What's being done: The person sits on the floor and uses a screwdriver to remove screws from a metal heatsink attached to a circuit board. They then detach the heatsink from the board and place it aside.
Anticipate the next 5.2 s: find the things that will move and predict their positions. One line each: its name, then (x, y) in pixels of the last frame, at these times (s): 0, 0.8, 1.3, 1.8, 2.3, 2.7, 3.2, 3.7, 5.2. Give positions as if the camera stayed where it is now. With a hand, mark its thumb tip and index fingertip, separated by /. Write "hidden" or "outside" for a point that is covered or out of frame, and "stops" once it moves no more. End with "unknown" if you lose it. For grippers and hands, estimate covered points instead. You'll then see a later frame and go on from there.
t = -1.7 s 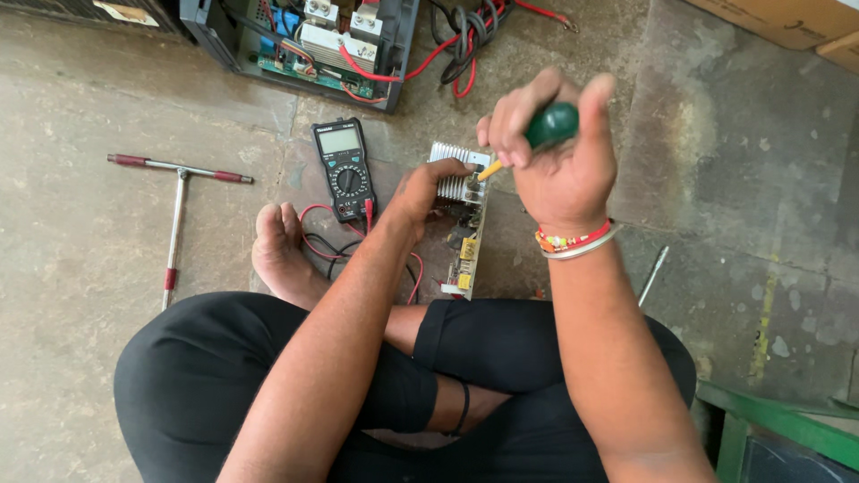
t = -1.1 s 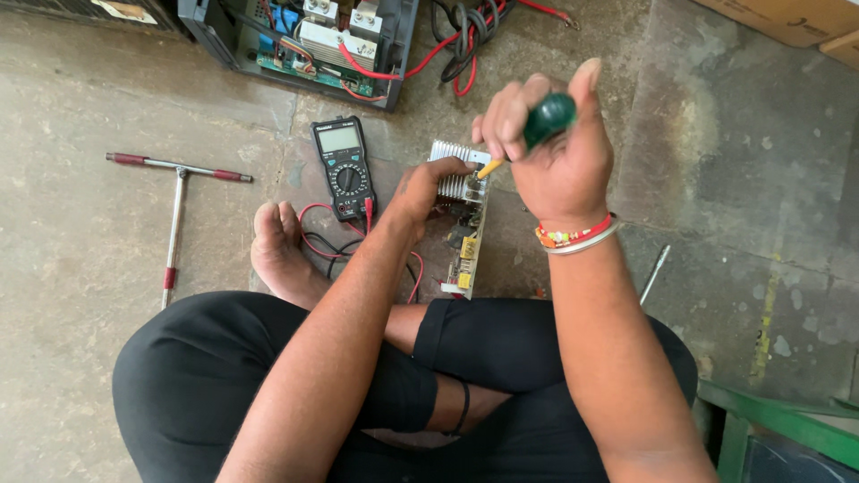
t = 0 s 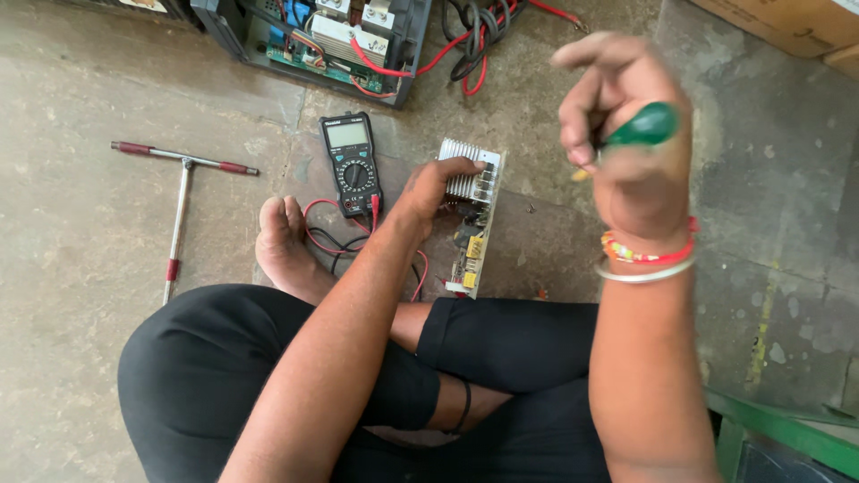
green-handled screwdriver with yellow shaft: (619, 140) (524, 194) (517, 193) (552, 159) (533, 184) (527, 184) (523, 186) (524, 182) (563, 183)
left hand: (476, 165)/(474, 179) (470, 148)/(479, 169) (467, 146)/(479, 168) (471, 146)/(480, 172) (468, 144)/(479, 172) (468, 144)/(480, 168) (469, 144)/(478, 169) (469, 140)/(480, 167) (423, 146)/(412, 158)
right hand: (620, 148)/(551, 112) (486, 196)/(488, 183) (476, 199)/(489, 175) (513, 161)/(519, 160) (491, 188)/(495, 171) (489, 190)/(489, 169) (488, 190)/(489, 173) (489, 182)/(497, 166) (524, 166)/(519, 166)

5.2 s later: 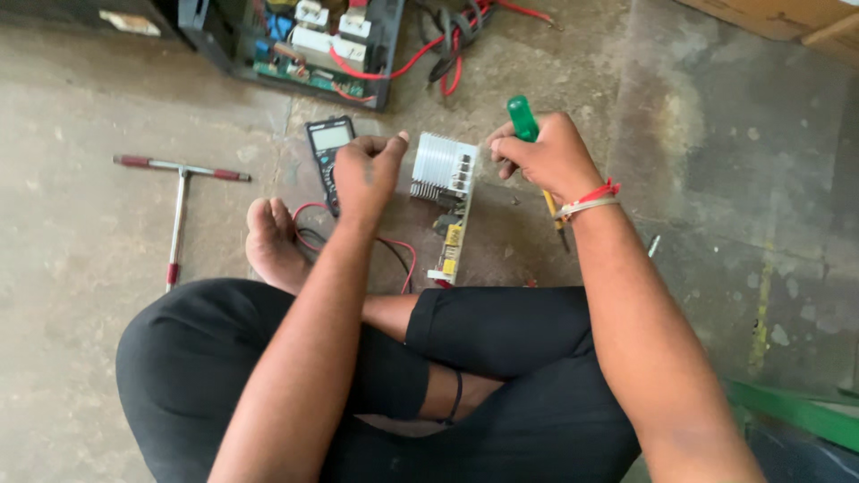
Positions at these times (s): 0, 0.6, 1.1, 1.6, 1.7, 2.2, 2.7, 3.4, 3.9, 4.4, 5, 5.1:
green-handled screwdriver with yellow shaft: (537, 161) (531, 159) (700, 125) (689, 120) (687, 119) (684, 119) (674, 123) (564, 175) (578, 148) (541, 162) (539, 175) (528, 174)
left hand: (403, 138)/(395, 152) (482, 186)/(482, 180) (526, 178)/(514, 170) (484, 175)/(486, 163) (483, 180)/(486, 172) (463, 179)/(457, 180) (463, 186)/(456, 178) (483, 172)/(483, 170) (449, 150)/(432, 134) (445, 164)/(440, 180) (449, 169)/(452, 179) (448, 169)/(451, 179)
right hand: (498, 148)/(494, 149) (529, 173)/(539, 164) (663, 110)/(660, 118) (654, 108)/(650, 115) (653, 108)/(650, 115) (646, 110)/(645, 113) (641, 114)/(642, 113) (518, 182)/(525, 185) (536, 164)/(537, 174) (524, 175)/(542, 173) (557, 162)/(507, 163) (535, 169)/(490, 168)

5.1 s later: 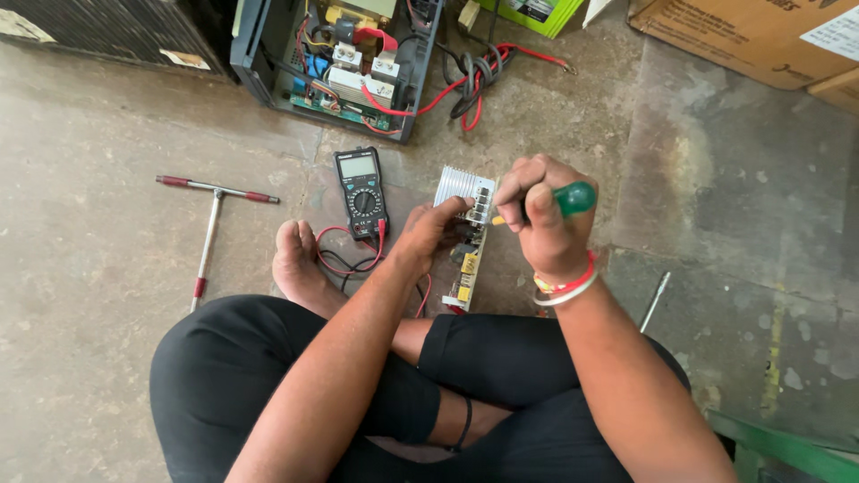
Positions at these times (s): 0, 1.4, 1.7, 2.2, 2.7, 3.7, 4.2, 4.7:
green-handled screwdriver with yellow shaft: (540, 208) (555, 170) (509, 175) (495, 185) (501, 172) (521, 174) (526, 180) (516, 175)
right hand: (545, 203)/(505, 201) (654, 140)/(563, 128) (564, 143)/(499, 148) (526, 163)/(507, 162) (548, 149)/(525, 132) (574, 153)/(533, 152) (578, 149)/(519, 159) (571, 152)/(527, 161)

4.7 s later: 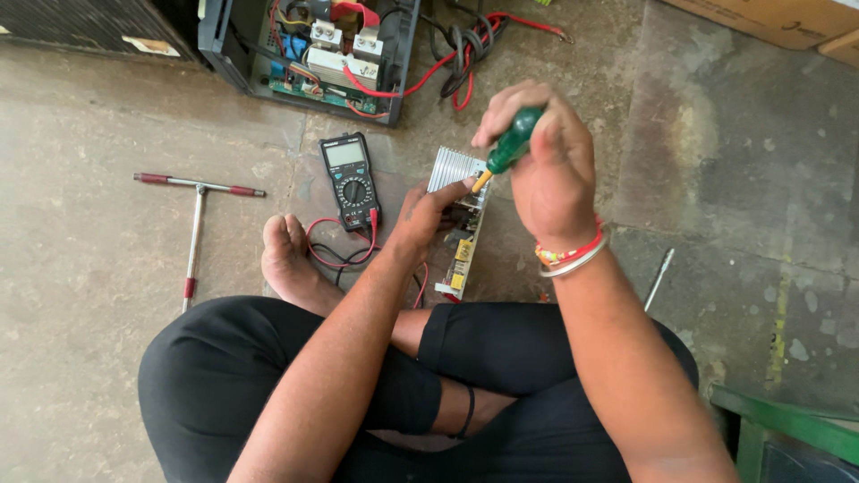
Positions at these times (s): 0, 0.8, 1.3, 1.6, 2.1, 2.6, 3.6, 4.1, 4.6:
green-handled screwdriver with yellow shaft: (501, 156) (502, 158) (497, 150) (499, 149) (500, 151) (519, 157) (523, 155) (513, 194) (502, 204)
circuit board with finned metal heatsinks: (459, 223) (455, 222) (452, 221) (453, 221) (458, 221) (456, 221) (450, 221) (447, 226) (433, 231)
left hand: (466, 183)/(468, 187) (453, 173)/(463, 187) stops
right hand: (560, 129)/(512, 139) (570, 110)/(502, 145) (565, 108)/(496, 134) (565, 123)/(501, 118) (559, 113)/(485, 151) (595, 90)/(512, 144) (628, 90)/(492, 104) (472, 203)/(486, 194) (465, 203)/(470, 197)

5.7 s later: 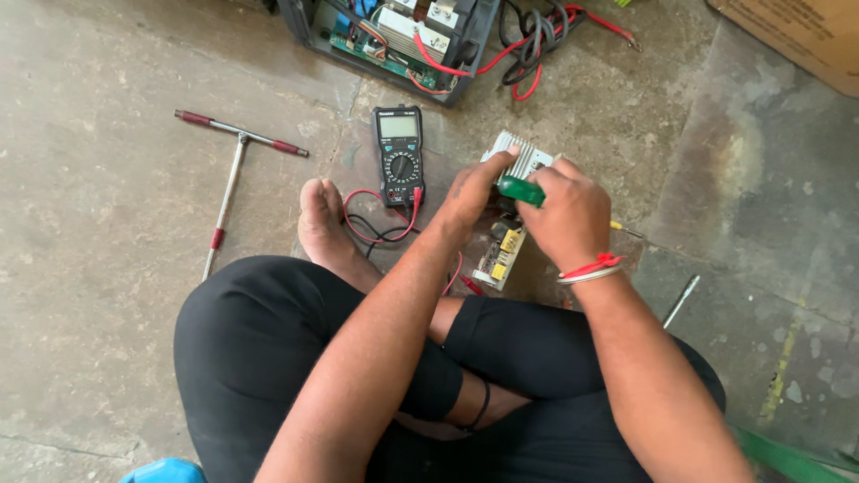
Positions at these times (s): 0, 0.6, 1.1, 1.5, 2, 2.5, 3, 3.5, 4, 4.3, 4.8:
green-handled screwdriver with yellow shaft: (556, 203) (566, 193) (644, 212) (640, 204) (614, 201) (615, 199) (590, 209) (634, 195) (587, 259) (625, 193) (594, 185)
left hand: (511, 152)/(515, 183) (517, 159)/(516, 185) (470, 142)/(513, 174) (472, 151)/(498, 175) (445, 244)/(440, 230) (440, 276)/(432, 256) (454, 277)/(449, 267) (471, 211)/(468, 211) (508, 216)/(505, 231) (490, 195)/(486, 186) (486, 191)/(475, 188)
right hand: (522, 195)/(531, 188) (532, 189)/(544, 177) (604, 194)/(604, 196) (600, 190)/(602, 198) (582, 200)/(588, 205) (585, 200)/(598, 210) (582, 219)/(593, 217) (591, 199)/(598, 194) (541, 246)/(558, 230) (593, 196)/(607, 201) (566, 185)/(573, 195)

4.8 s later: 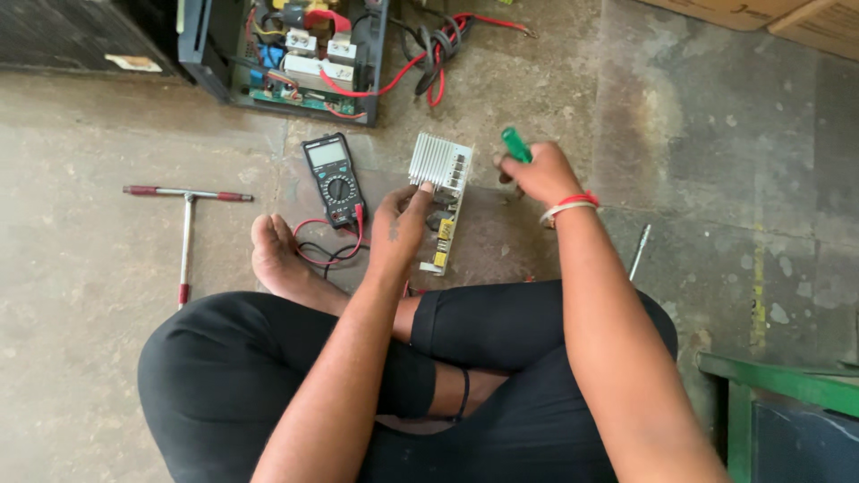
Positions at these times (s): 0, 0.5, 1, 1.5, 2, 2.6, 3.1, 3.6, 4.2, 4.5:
green-handled screwdriver with yellow shaft: (526, 158) (491, 180) (527, 186) (489, 182) (549, 157) (537, 169) (546, 191) (537, 245) stops
circuit board with finned metal heatsinks: (442, 203) (444, 206) (450, 201) (444, 217) (432, 220) (430, 214) (448, 212) (441, 218) stops
left hand: (423, 189)/(417, 190) (405, 186)/(411, 187) (380, 176)/(398, 183) (416, 173)/(414, 173) (425, 182)/(419, 177) (467, 221)/(381, 170) (436, 214)/(394, 154) (424, 218)/(399, 164) stops
right hand: (500, 165)/(511, 172) (461, 189)/(472, 199) (494, 177)/(503, 184) (467, 193)/(474, 202) (508, 157)/(512, 154) (513, 158)/(522, 167) (577, 215)/(550, 186) (561, 266)/(544, 242) (552, 268)/(534, 244) (558, 261)/(537, 242)

